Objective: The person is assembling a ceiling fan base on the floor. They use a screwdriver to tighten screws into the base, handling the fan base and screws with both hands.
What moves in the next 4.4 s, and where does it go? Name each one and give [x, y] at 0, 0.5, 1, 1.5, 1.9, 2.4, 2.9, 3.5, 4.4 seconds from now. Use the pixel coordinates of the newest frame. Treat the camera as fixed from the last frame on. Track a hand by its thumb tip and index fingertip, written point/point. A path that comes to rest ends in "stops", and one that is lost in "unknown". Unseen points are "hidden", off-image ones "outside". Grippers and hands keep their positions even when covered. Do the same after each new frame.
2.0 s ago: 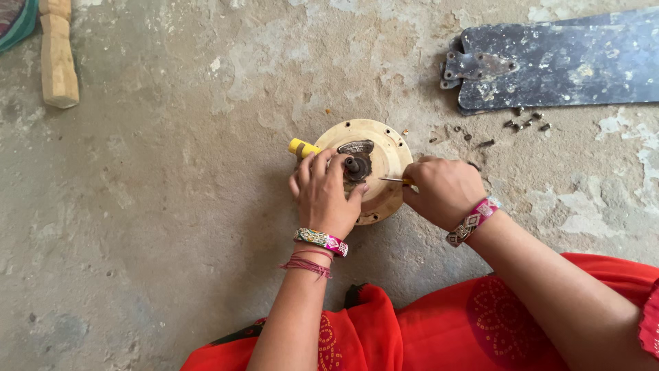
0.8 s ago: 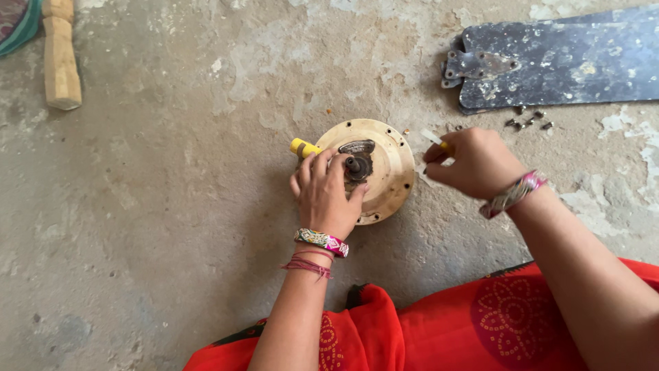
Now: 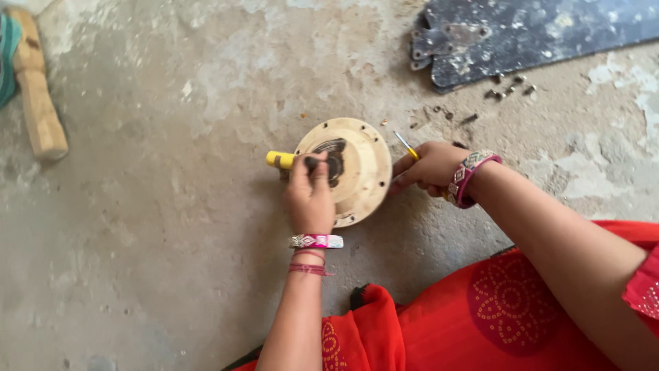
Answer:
yellow-handled screwdriver: [412, 153] [406, 157] [402, 160] [399, 159] [400, 158] [400, 158] [401, 160] [403, 163] [411, 161]
left hand: [323, 163]/[322, 160] [304, 163]/[309, 156] [290, 159]/[296, 156] [288, 158]/[294, 156] [296, 155]/[303, 155] [301, 156]/[307, 154] [313, 162]/[314, 156] [334, 166]/[335, 162] [348, 161]/[345, 157]
right hand: [401, 184]/[390, 181] [384, 187]/[375, 184] [370, 184]/[365, 183] [367, 176]/[364, 189] [369, 178]/[366, 181] [374, 175]/[375, 192] [376, 178]/[386, 194] [383, 186]/[394, 190] [393, 187]/[412, 167]

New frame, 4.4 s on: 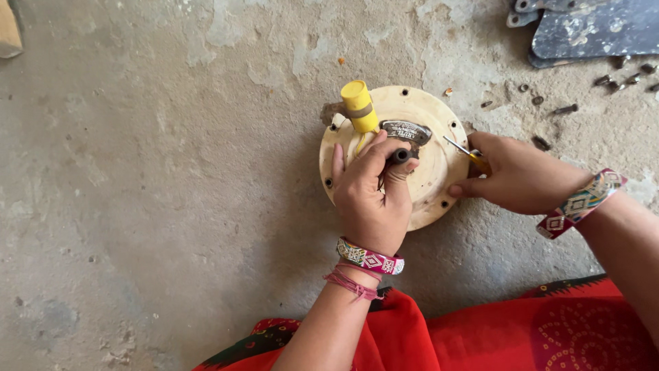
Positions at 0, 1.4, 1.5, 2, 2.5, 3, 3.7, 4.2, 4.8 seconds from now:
yellow-handled screwdriver: [476, 160] [478, 157] [480, 155] [481, 156] [483, 157] [481, 160] [481, 155] [479, 154] [547, 109]
left hand: [410, 155]/[405, 148] [419, 158]/[404, 147] [427, 165]/[404, 148] stops
right hand: [445, 189]/[471, 166] [450, 184]/[469, 167] [450, 180]/[462, 160] [452, 179]/[451, 148] [453, 179]/[447, 147] [452, 192]/[466, 165] [456, 180]/[469, 163] [451, 177]/[456, 151] [514, 143]/[517, 141]

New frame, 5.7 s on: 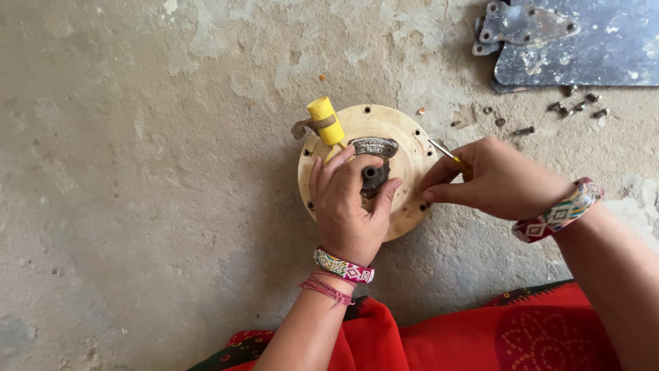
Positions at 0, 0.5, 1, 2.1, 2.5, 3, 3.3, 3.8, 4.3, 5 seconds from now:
yellow-handled screwdriver: [457, 161] [448, 183] [444, 178] [512, 178] [503, 143] [469, 177] [468, 180] [464, 185] [462, 184] [473, 177]
small dark screw: [424, 205] hidden hidden [429, 219] [429, 219] [427, 218] [428, 217] [428, 217] [429, 217] [435, 213]
left hand: [398, 181]/[377, 163] [398, 181]/[377, 163] [397, 182]/[376, 164] [403, 182]/[380, 162] [406, 181]/[381, 159] [404, 179]/[377, 155] [403, 178]/[376, 155] [403, 177]/[378, 154] [403, 177]/[380, 152] [409, 188]/[381, 148]
right hand: [419, 196]/[416, 188] [428, 217]/[423, 202] [422, 212]/[424, 193] [512, 169]/[489, 135] [492, 165]/[475, 170] [450, 195]/[447, 181] [449, 199]/[445, 186] [447, 205]/[443, 190] [448, 205]/[455, 180] [462, 199]/[462, 179]

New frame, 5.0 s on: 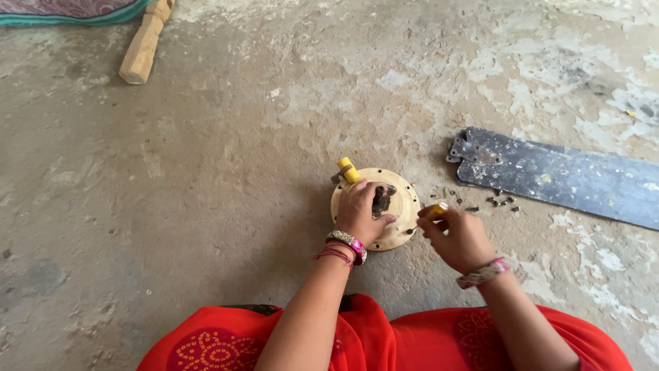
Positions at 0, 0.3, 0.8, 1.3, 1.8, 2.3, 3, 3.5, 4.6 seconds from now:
right hand: [425, 225]/[426, 218] [416, 217]/[430, 198] [440, 211]/[435, 189] [436, 213]/[429, 196] [436, 209]/[436, 198] [434, 213]/[434, 201] [436, 213]/[425, 198] [430, 218]/[431, 199] [435, 215]/[438, 202]

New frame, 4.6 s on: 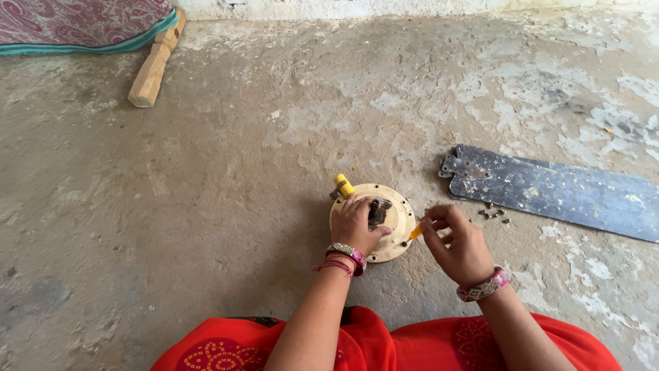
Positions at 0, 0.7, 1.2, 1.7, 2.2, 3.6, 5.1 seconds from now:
yellow-handled screwdriver: [416, 233] [415, 235] [417, 233] [420, 236] [432, 240] [413, 245] [415, 249]
left hand: [390, 231]/[371, 199] [389, 231]/[372, 200] [388, 229]/[370, 198] [391, 230]/[372, 200] [391, 230]/[374, 200] [393, 235]/[382, 205] [393, 235]/[383, 206]
right hand: [424, 227]/[426, 214] [420, 226]/[426, 222] [424, 236]/[424, 228] [438, 236]/[441, 234] [434, 233]/[440, 245] [430, 248]/[433, 244] [427, 259]/[433, 254]

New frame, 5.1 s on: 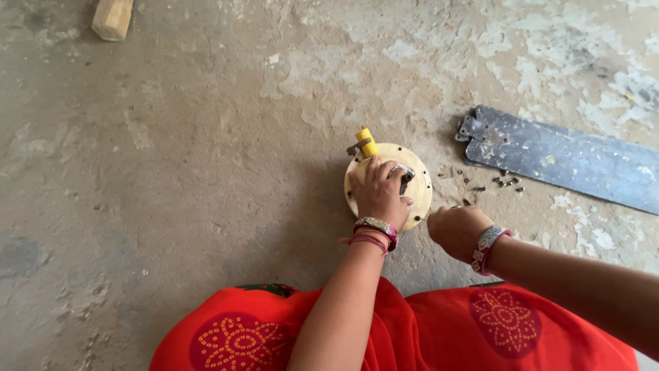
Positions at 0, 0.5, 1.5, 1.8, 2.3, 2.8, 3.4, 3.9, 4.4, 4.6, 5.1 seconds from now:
cream round ceiling fan base: [388, 187] [389, 185] [386, 188] [386, 187] [386, 187] [384, 186] [383, 186] [385, 186] [390, 189] [398, 192] [403, 185]
yellow-handled screwdriver: [429, 218] [430, 222] [434, 213] [440, 209] [436, 208] [428, 216] [425, 222] [425, 222] [428, 221] [431, 220] [440, 203]
left hand: [410, 203]/[401, 171] [411, 201]/[403, 173] [407, 200]/[394, 168] [408, 199]/[395, 168] [409, 200]/[397, 168] [407, 201]/[398, 170] [405, 203]/[400, 173] [407, 204]/[401, 173] [403, 207]/[396, 172] [401, 200]/[399, 171] [370, 202]/[356, 179]
right hand: [442, 229]/[449, 224] [431, 221]/[442, 238] [452, 212]/[435, 206] [442, 216]/[441, 210] [443, 217]/[444, 211] [442, 222]/[445, 219] [432, 221]/[442, 237] [433, 224]/[441, 238] [437, 225]/[437, 226] [441, 225]/[439, 224] [439, 209]/[431, 202]

